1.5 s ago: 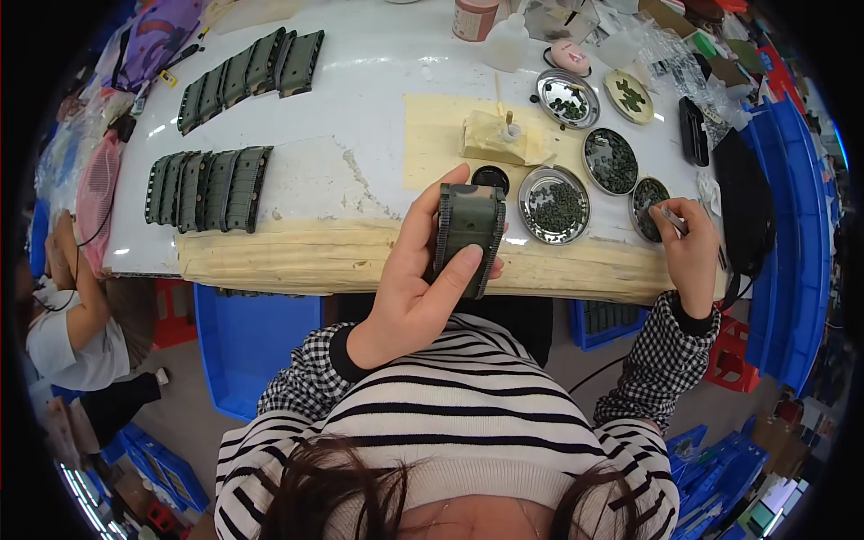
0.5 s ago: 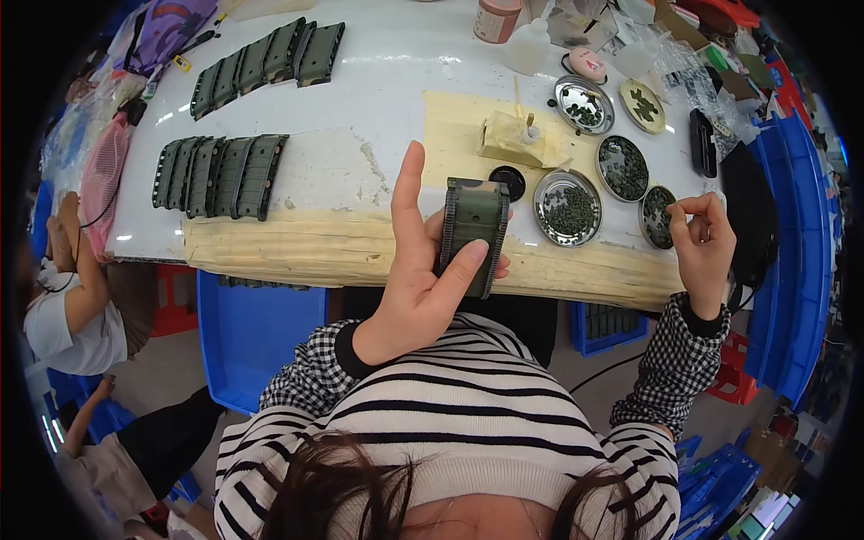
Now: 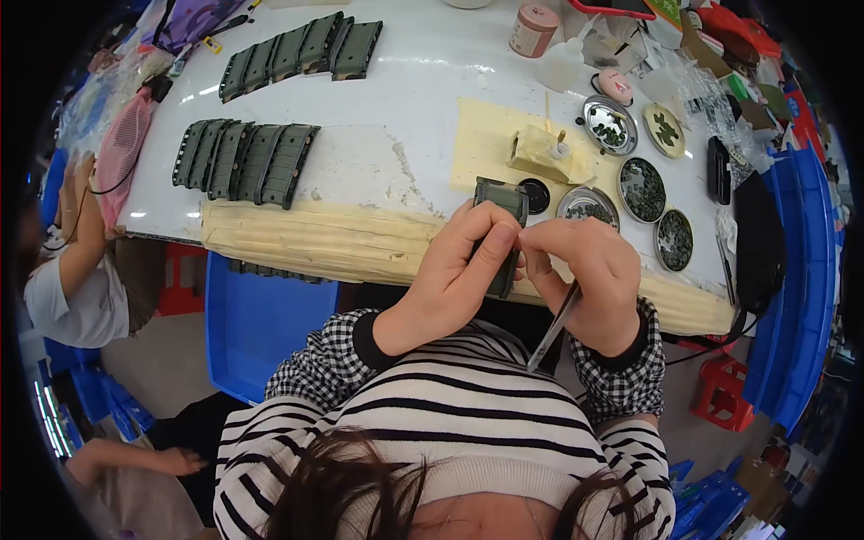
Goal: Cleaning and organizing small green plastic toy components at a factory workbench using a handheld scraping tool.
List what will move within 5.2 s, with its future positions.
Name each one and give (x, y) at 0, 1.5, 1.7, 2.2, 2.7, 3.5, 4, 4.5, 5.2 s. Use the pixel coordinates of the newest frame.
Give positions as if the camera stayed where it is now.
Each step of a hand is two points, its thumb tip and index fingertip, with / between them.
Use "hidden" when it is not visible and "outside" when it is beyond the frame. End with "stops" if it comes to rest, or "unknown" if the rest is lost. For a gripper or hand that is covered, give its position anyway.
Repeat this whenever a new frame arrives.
green camouflage toy tank hull: (498, 229) (512, 235) (508, 235) (513, 235) (514, 237) (516, 240) (510, 229) (474, 238) (483, 261)
metal tweezers: (555, 325) (530, 311) (532, 315) (560, 308) (551, 312) (597, 279) (617, 284) (579, 174) (649, 237)
thin glue applicator stick: (562, 138) (562, 138) (562, 138) (562, 138) (562, 138) (562, 138) (562, 138) (557, 135) (552, 190)
left hand: (507, 229)/(520, 247) (504, 264)/(497, 169) (502, 258)/(495, 164) (506, 265)/(503, 171) unknown
right hand: (540, 262)/(527, 233) (542, 238)/(529, 197) (543, 244)/(524, 198) (528, 225)/(532, 203) (527, 227)/(530, 205) (540, 226)/(530, 205) (572, 204)/(575, 182) (567, 146)/(572, 131) (588, 180)/(569, 172)

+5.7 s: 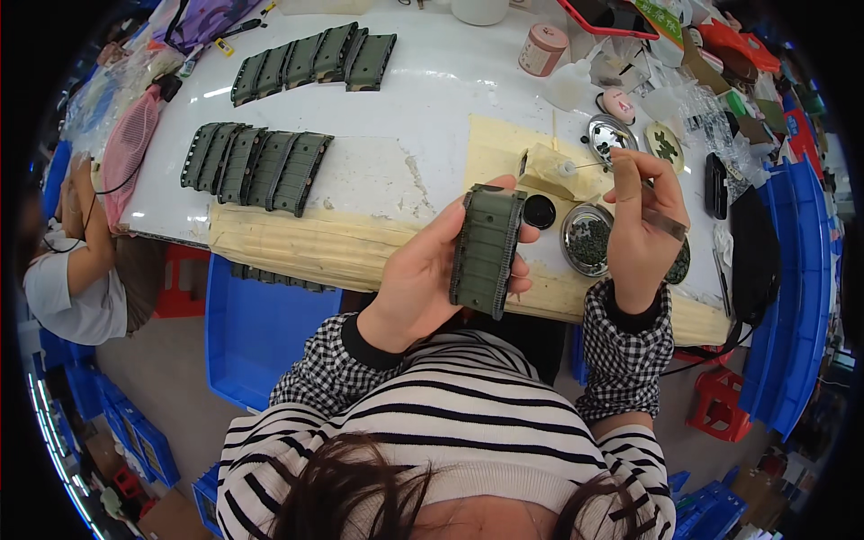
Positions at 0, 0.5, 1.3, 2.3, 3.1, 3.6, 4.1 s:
green camouflage toy tank hull: (486, 251) (487, 247) (488, 248) (505, 248) (538, 258) (545, 259) (547, 261)
metal tweezers: (659, 221) (654, 273) (673, 238) (690, 252) (697, 272) stops
thin glue applicator stick: (594, 165) (569, 204) (593, 181) (569, 155) stops
left hand: (463, 204)/(508, 183) (509, 263)/(517, 196) (510, 263)/(517, 202) (463, 204)/(529, 213) (497, 210)/(559, 234) (505, 217)/(559, 236) (514, 214)/(567, 222)
right hand: (617, 162)/(615, 160) (601, 199)/(585, 189) (620, 176)/(610, 168) (700, 267)/(701, 258) (586, 289)/(592, 243) (589, 289)/(594, 248) (622, 284)/(619, 241)

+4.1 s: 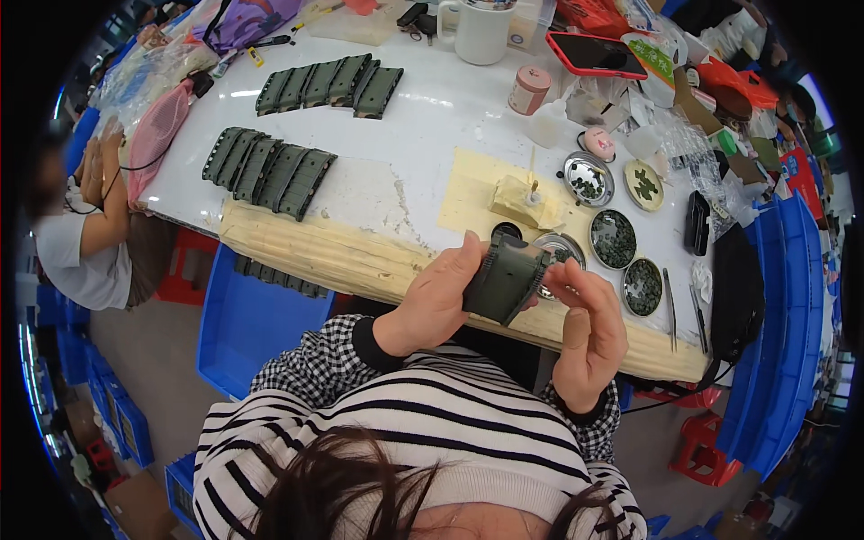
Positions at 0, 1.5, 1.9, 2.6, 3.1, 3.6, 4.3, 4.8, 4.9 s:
green camouflage toy tank hull: (505, 279) (342, 179) (345, 184) (257, 209) (250, 336) (311, 329) (311, 327) (307, 346) (306, 347)
pair of green toy tank hulls: (296, 180) (306, 164) (315, 160) (242, 166) (235, 328) (291, 317) (291, 323) (285, 336) (284, 337)
left hand: (474, 234)/(531, 247) (352, 197)/(322, 157) (350, 200)/(327, 165) (264, 225)/(237, 181) (264, 340)/(241, 328) (321, 339)/(305, 319) (323, 339)/(315, 310) (315, 361)/(302, 332) (315, 363)/(300, 333)
right hand: (574, 305)/(573, 264) (700, 312)/(695, 294) (705, 323)/(699, 309) (711, 296)/(706, 281) (715, 269)/(709, 249) (711, 279)/(705, 260) (703, 276)/(696, 257) (697, 281)/(691, 263) (696, 281)/(690, 263)

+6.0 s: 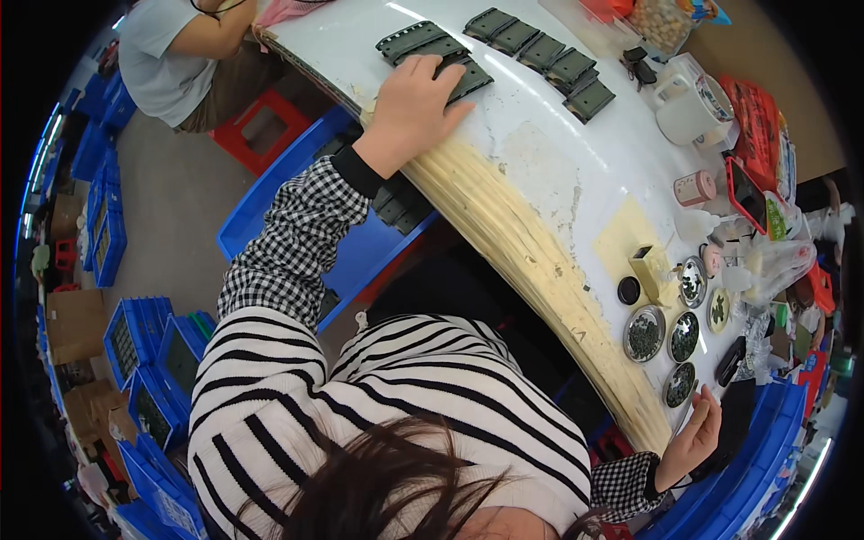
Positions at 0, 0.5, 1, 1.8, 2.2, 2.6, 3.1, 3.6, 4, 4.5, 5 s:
bunch of three green toy tank hulls: (447, 66) (448, 60) (446, 53) (329, 73) (276, 246) (277, 250) (252, 263) (252, 263) (252, 263) (252, 263) hidden
green camouflage toy tank hull: hidden hidden hidden (450, 81) (450, 81) (450, 81) (450, 81) (420, 97) (259, 221) hidden hidden
left hand: (466, 102)/(463, 69) (465, 87)/(459, 49) (461, 86)/(446, 46) (347, 102)/(326, 69) (291, 264)/(276, 247) (285, 272)/(276, 251) (409, 120)/(396, 98) (407, 123)/(392, 112) (260, 228)/(252, 226) (272, 165)/(261, 155) (441, 69)/(434, 37)
right hand: (705, 403)/(703, 390) (700, 401)/(698, 389) (699, 403)/(697, 390) (703, 410)/(701, 396) (710, 383)/(709, 367) (708, 393)/(707, 375) (701, 401)/(698, 386) (695, 408)/(692, 392) (685, 386)/(681, 372) (680, 391)/(677, 378) (680, 417)/(678, 403)

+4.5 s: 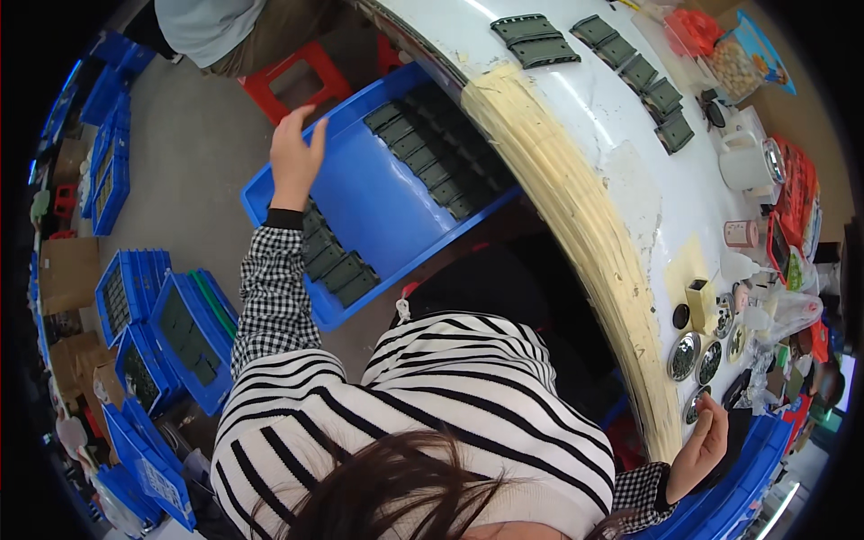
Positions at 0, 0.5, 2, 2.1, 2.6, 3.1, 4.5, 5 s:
pair of green toy tank hulls: (535, 40) (546, 48) hidden hidden (399, 250) stops
bunch of three green toy tank hulls: (448, 192) (448, 192) (450, 180) (446, 181) (434, 180) (394, 90) (667, 101) (667, 101)
left hand: (323, 121)/(312, 108) (548, 61)/(550, 28) (458, 210)/(456, 177) (451, 213)/(453, 177) (440, 213)/(442, 177) (422, 129)/(397, 75) (649, 141)/(656, 92) (451, 50)/(419, 25)
right hand: (708, 411)/(705, 399) (703, 433)/(701, 421) (694, 418)/(693, 409) (695, 415)/(694, 406) (696, 416)/(698, 407) (701, 403)/(703, 394) (706, 419)/(710, 411) (719, 409)/(720, 401)

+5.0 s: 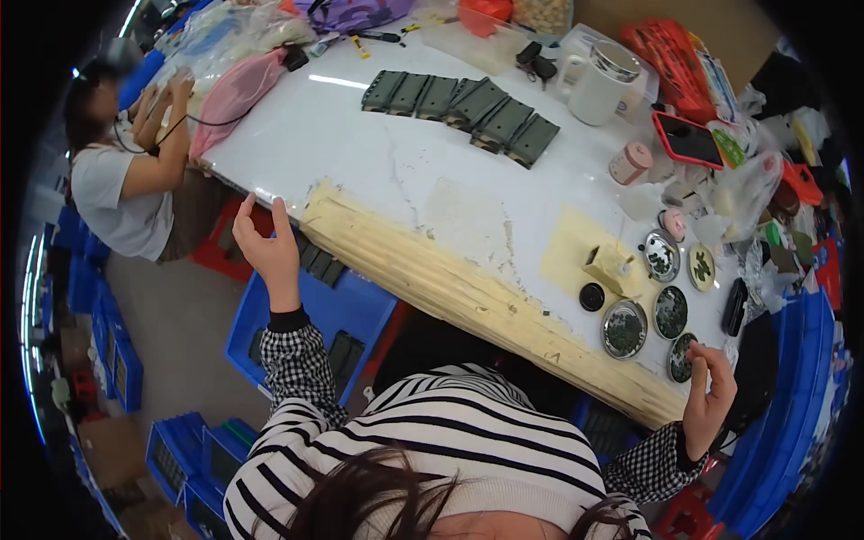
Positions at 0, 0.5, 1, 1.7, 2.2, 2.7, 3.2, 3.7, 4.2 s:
bunch of green toy tank hulls: (321, 265) (321, 265) (322, 261) (255, 196) (403, 82) (411, 84) stops
left hand: (280, 202)/(253, 195) (307, 264)/(279, 259) (349, 281)/(326, 252) (275, 199)/(236, 186) (437, 87)/(410, 58) (445, 84)/(414, 62) (406, 198)/(388, 165) (400, 197)/(383, 169) (398, 195)/(387, 175)
right hand: (698, 357)/(695, 348) (732, 340)/(726, 327) (721, 360)/(715, 349) (709, 353)/(707, 341) (723, 377)/(725, 363) (723, 351)/(727, 337) (726, 326)/(725, 314) (755, 305)/(747, 297) (818, 168)/(797, 168)

